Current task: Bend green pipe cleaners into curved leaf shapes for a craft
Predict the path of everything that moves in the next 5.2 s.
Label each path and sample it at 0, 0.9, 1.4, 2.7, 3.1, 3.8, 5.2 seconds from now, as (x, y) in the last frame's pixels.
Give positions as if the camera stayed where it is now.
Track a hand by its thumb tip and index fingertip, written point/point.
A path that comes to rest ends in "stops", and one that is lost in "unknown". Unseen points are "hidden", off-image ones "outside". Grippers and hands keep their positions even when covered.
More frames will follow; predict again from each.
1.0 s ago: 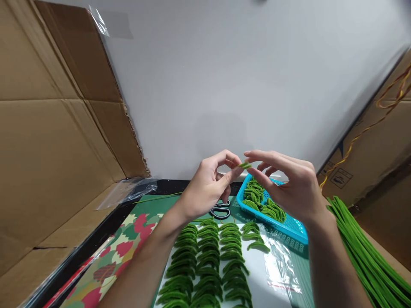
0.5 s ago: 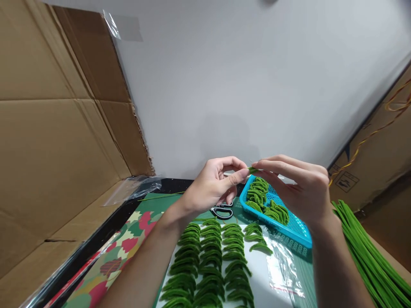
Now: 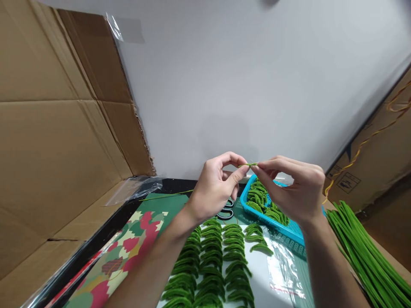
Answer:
short green pipe cleaner leaf: (252, 165) (249, 162) (248, 163) (248, 169) (246, 167) (246, 175) hidden
left hand: (255, 170)/(247, 170) (255, 162)/(249, 168) (252, 164)/(246, 167) (253, 173)/(249, 179) (253, 166)/(247, 173) (237, 181)/(246, 182) (241, 177)/(254, 173)
right hand: (256, 169)/(256, 174) (256, 167)/(255, 174) (255, 169)/(253, 173) (258, 172)/(248, 169) (264, 172)/(248, 168) (245, 174)/(247, 188) (251, 162)/(258, 181)

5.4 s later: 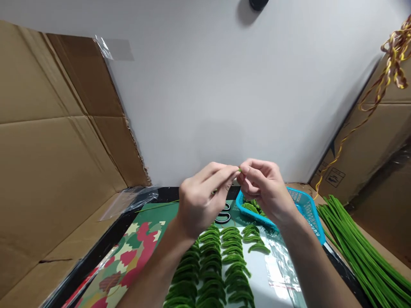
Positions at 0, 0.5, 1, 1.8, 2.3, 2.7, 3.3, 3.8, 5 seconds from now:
short green pipe cleaner leaf: (239, 170) (242, 169) (242, 168) (238, 174) (240, 169) (242, 167) (240, 169) (239, 176) (264, 171)
short green pipe cleaner leaf: (259, 248) (259, 248) (259, 248) (259, 248) (259, 248) (259, 248) (259, 248) (259, 248) (268, 249)
left hand: (234, 177)/(242, 174) (243, 173)/(242, 177) (245, 175)/(243, 182) (243, 178)/(237, 186) (241, 168)/(239, 174) (245, 171)/(242, 176) (239, 173)/(237, 183) (237, 179)/(240, 180) (268, 252)/(264, 246)
right hand: (239, 168)/(244, 182) (246, 169)/(246, 177) (248, 168)/(247, 176) (243, 174)/(243, 183) (247, 169)/(247, 175) (249, 168)/(247, 174) (249, 174)/(245, 182) (245, 178)/(238, 178) (268, 172)/(266, 177)

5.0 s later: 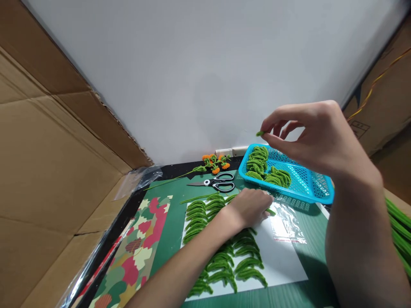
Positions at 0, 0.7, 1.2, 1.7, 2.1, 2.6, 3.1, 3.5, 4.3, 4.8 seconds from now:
short green pipe cleaner leaf: (261, 133) (242, 149) (236, 142) (239, 144) (239, 151) hidden hidden hidden hidden hidden
short green pipe cleaner leaf: (269, 211) (236, 148) (237, 146) (240, 148) (240, 154) (268, 204) (264, 210) (266, 214) (260, 205) (260, 205)
left hand: (269, 214)/(265, 209) (244, 152)/(241, 152) (245, 152)/(244, 148) (248, 153)/(247, 154) (241, 157)/(247, 151) (258, 202)/(258, 202) (255, 205)/(257, 205) (264, 217)/(261, 208) (258, 214)/(253, 201) (254, 211)/(247, 201)
right hand: (266, 134)/(264, 140) (251, 148)/(250, 152) (242, 149)/(243, 153) (242, 149)/(246, 149) (249, 155)/(246, 155) (257, 170)/(260, 174) (258, 168)/(252, 166) (257, 168)/(254, 168) (261, 169)/(255, 165) (261, 169)/(256, 166)

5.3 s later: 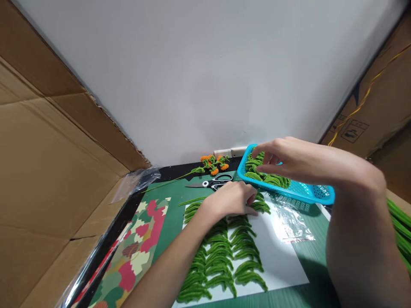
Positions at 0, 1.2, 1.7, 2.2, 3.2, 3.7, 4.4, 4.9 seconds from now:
longer green pipe cleaner: (193, 200) hidden (174, 157) (169, 144) (155, 142) (191, 139) (202, 144) (209, 147)
black and white scissors: (213, 182) (213, 182) (208, 188) (209, 189) (247, 134) (261, 136) (277, 127) (266, 144)
left hand: (256, 214)/(247, 206) (191, 202)/(195, 198) (171, 166)/(174, 163) (176, 147)/(182, 140) (163, 132)/(172, 130) (206, 152)/(208, 126) (207, 145)/(213, 144) (219, 158)/(223, 140)
right hand: (258, 170)/(255, 168) (250, 165)/(246, 160) (221, 194)/(216, 190) (218, 199)/(207, 178) (265, 118)/(266, 100) (275, 111)/(296, 74) (308, 109)/(346, 47) (291, 110)/(292, 93)

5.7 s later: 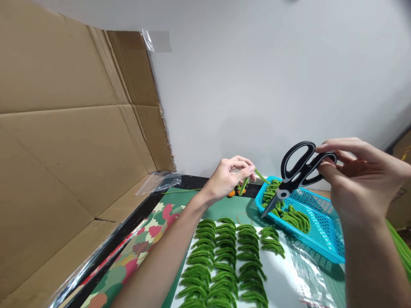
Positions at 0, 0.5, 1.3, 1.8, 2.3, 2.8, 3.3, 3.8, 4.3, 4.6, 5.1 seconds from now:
longer green pipe cleaner: (253, 170) (264, 185) (250, 178) (244, 169) (225, 142) (258, 162) (272, 162) (280, 160) (285, 156) (290, 150) (288, 151)
black and white scissors: (290, 181) (304, 163) (285, 165) (280, 167) (316, 147) (283, 151) (291, 148) (302, 146) (306, 144) (318, 142) (315, 142)
left hand: (258, 168)/(256, 182) (274, 176)/(275, 195) (264, 174)/(260, 189) (254, 167)/(252, 182) (226, 144)/(232, 145) (259, 163)/(251, 181) (263, 167)/(262, 191) (267, 168)/(267, 191) (272, 174)/(270, 173) (282, 179)/(271, 174) (276, 173)/(269, 177)
right hand: (320, 159)/(322, 146) (336, 152)/(342, 140) (312, 161)/(299, 155) (296, 168)/(288, 161) (296, 156)/(327, 143) (264, 170)/(270, 152) (274, 166)/(276, 152) (281, 159)/(283, 149) (287, 157)/(289, 146) (293, 150)/(300, 142) (289, 153)/(298, 142)

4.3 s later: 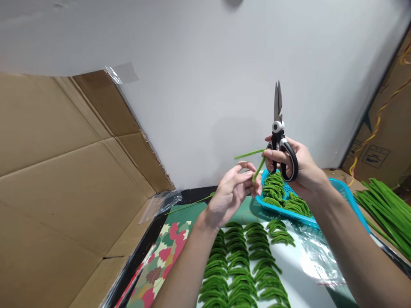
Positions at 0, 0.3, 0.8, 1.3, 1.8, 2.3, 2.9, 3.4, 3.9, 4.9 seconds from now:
longer green pipe cleaner: (263, 152) (267, 146) (266, 147) (267, 148) (265, 147) (261, 150) (253, 154) (251, 157) (246, 159) (249, 164)
black and white scissors: (279, 137) (289, 132) (287, 132) (285, 138) (286, 134) (280, 136) (275, 142) (281, 141) (290, 140) (290, 142)
left hand: (255, 173)/(255, 172) (265, 175)/(257, 172) (260, 170)/(256, 175) (262, 174)/(261, 178) (253, 167)/(253, 173) (239, 161)/(241, 169) (232, 159)/(234, 167) (232, 159)/(233, 169) (234, 159)/(235, 169) (239, 160)/(240, 177)
right hand: (264, 154)/(267, 141) (269, 146)/(275, 135) (266, 149)/(274, 136) (268, 147)/(273, 138) (266, 148)/(273, 136) (262, 152)/(268, 139) (251, 160)/(263, 140) (251, 161)/(262, 142) (258, 157)/(269, 143) (259, 158)/(270, 145)

